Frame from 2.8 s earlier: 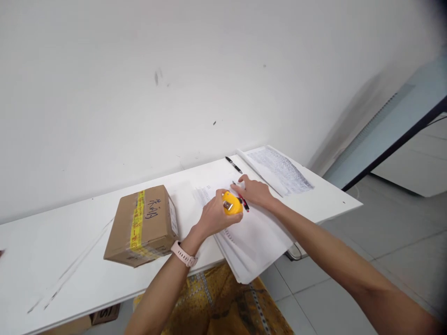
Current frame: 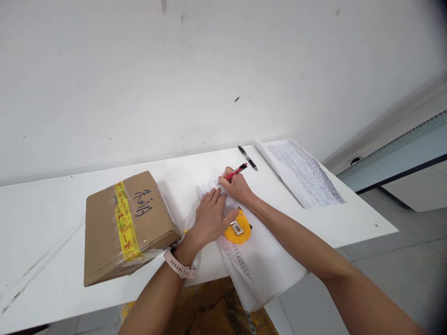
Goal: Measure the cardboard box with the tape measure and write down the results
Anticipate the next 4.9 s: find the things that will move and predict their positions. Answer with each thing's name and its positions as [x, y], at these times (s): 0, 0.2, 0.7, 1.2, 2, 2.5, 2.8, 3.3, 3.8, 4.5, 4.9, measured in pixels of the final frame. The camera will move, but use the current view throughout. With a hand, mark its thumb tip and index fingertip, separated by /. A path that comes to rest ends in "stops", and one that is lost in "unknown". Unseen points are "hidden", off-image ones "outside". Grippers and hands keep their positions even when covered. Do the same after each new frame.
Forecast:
yellow tape measure: [237, 228] [237, 228] [237, 228] [237, 228] [237, 228] [238, 225] [239, 242] outside outside outside outside
red and black pen: [235, 172] [235, 172] [235, 172] [235, 171] [236, 171] [241, 234] stops
left hand: [238, 208]/[227, 197] [238, 208]/[227, 198] [238, 208]/[226, 197] [238, 208]/[226, 197] [238, 209]/[227, 197] [248, 238]/[235, 207] [254, 265]/[238, 231] unknown
right hand: [220, 179]/[227, 181] [220, 179]/[226, 182] [221, 178]/[226, 181] [221, 178]/[227, 180] [222, 177]/[228, 179] [263, 199]/[245, 189] [244, 218]/[234, 224] [69, 233]/[122, 227] [97, 201]/[119, 197] [107, 197]/[130, 194] [146, 165]/[172, 175]

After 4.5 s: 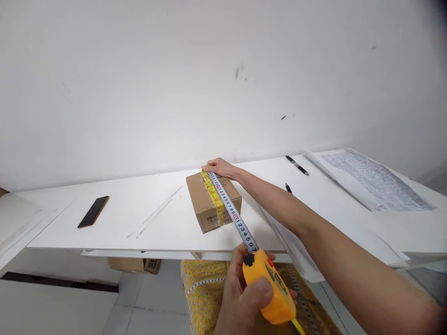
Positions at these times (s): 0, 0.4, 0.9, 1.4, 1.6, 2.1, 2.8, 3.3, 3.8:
yellow tape measure: [270, 286] [200, 267] [170, 200] [175, 202] [175, 204] [176, 210] [189, 239] [205, 253] [219, 240]
cardboard box with yellow tape: [213, 200] [213, 200] [213, 200] [213, 200] [213, 200] [213, 200] [214, 197] [221, 205] [218, 201]
left hand: [263, 280]/[259, 248] [198, 272]/[193, 231] [163, 191]/[169, 193] [169, 196]/[176, 196] [168, 197]/[175, 196] [173, 211]/[176, 200] [187, 245]/[186, 222] [207, 258]/[199, 223] [220, 238]/[221, 218]
right hand: [201, 170]/[209, 173] [235, 145]/[246, 153] [232, 181]/[240, 191] [228, 185]/[229, 188] [228, 185]/[229, 190] [231, 185]/[238, 193] [238, 197]/[233, 182] [230, 187]/[226, 181] [229, 182]/[212, 177]

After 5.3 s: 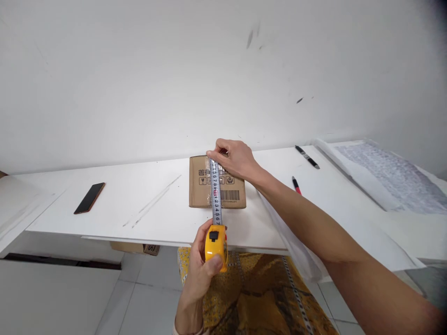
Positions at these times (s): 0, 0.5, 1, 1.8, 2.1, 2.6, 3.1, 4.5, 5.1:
yellow tape measure: [216, 247] [235, 274] [256, 304] [329, 195] [293, 198] [288, 201] stops
red and black pen: [297, 187] [297, 187] [297, 187] [300, 191] [301, 193] [302, 157] [300, 161] stops
cardboard box with yellow tape: [217, 182] [206, 196] [203, 188] stops
right hand: [209, 152]/[221, 159] [198, 200]/[207, 196] [298, 187]/[281, 196] [301, 167]/[303, 175] [299, 178]/[289, 177] [292, 154]/[296, 155] [277, 163]/[281, 168] [277, 168]/[287, 170] [278, 168]/[287, 170]

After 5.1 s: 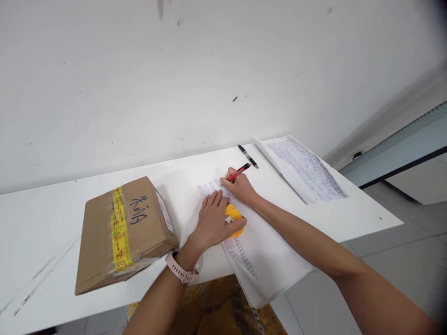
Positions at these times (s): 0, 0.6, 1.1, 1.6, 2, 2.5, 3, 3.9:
yellow tape measure: [234, 221] [234, 221] [234, 221] [234, 221] [234, 221] [233, 236] outside outside
red and black pen: [237, 172] [238, 171] [238, 171] [238, 171] [243, 173] [233, 187] stops
right hand: [222, 181]/[231, 183] [223, 180]/[231, 182] [223, 180]/[231, 182] [223, 179]/[231, 181] [228, 173]/[231, 175] [238, 171]/[225, 168] outside/[161, 308] outside

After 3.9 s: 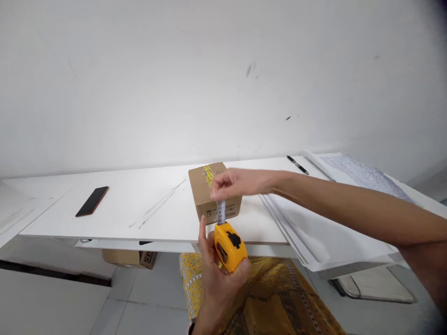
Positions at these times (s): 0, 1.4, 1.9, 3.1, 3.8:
yellow tape measure: [230, 248] [194, 247] [203, 226] [272, 290] [258, 288]
cardboard box with yellow tape: [214, 193] [214, 193] [236, 197] [252, 180] [252, 180]
left hand: [244, 256]/[202, 219] [206, 247]/[184, 226] [210, 225]/[199, 206] [276, 299]/[269, 262] [271, 299]/[256, 258]
right hand: [210, 200]/[219, 198] [236, 144]/[229, 158] [237, 162]/[237, 167] [262, 154]/[244, 154] [247, 157]/[251, 161]

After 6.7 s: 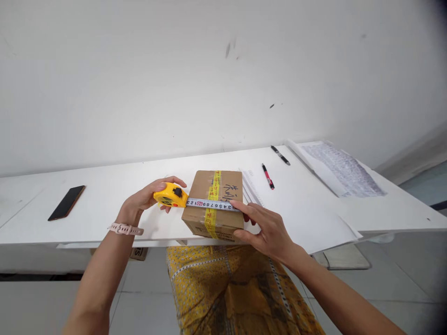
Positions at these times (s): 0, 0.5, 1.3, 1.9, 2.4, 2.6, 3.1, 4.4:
yellow tape measure: [170, 195] [168, 201] [197, 288] [194, 279] [183, 267] [180, 268] [211, 252] [209, 279]
cardboard box with yellow tape: [214, 205] [217, 206] [218, 209] [217, 203] [228, 211] [232, 221] [220, 213] [219, 195]
left hand: [168, 186]/[185, 189] [164, 198]/[185, 185] [186, 302]/[198, 250] [188, 293]/[191, 248] [177, 277]/[182, 236] [169, 287]/[179, 234] [205, 250]/[209, 223] [204, 280]/[206, 245]
right hand: [235, 229]/[231, 202] [246, 227]/[240, 204] [234, 249]/[242, 226] [236, 238]/[237, 228] [240, 237]/[245, 201] [245, 206]/[242, 191] [236, 185]/[217, 174] [234, 169]/[216, 166]

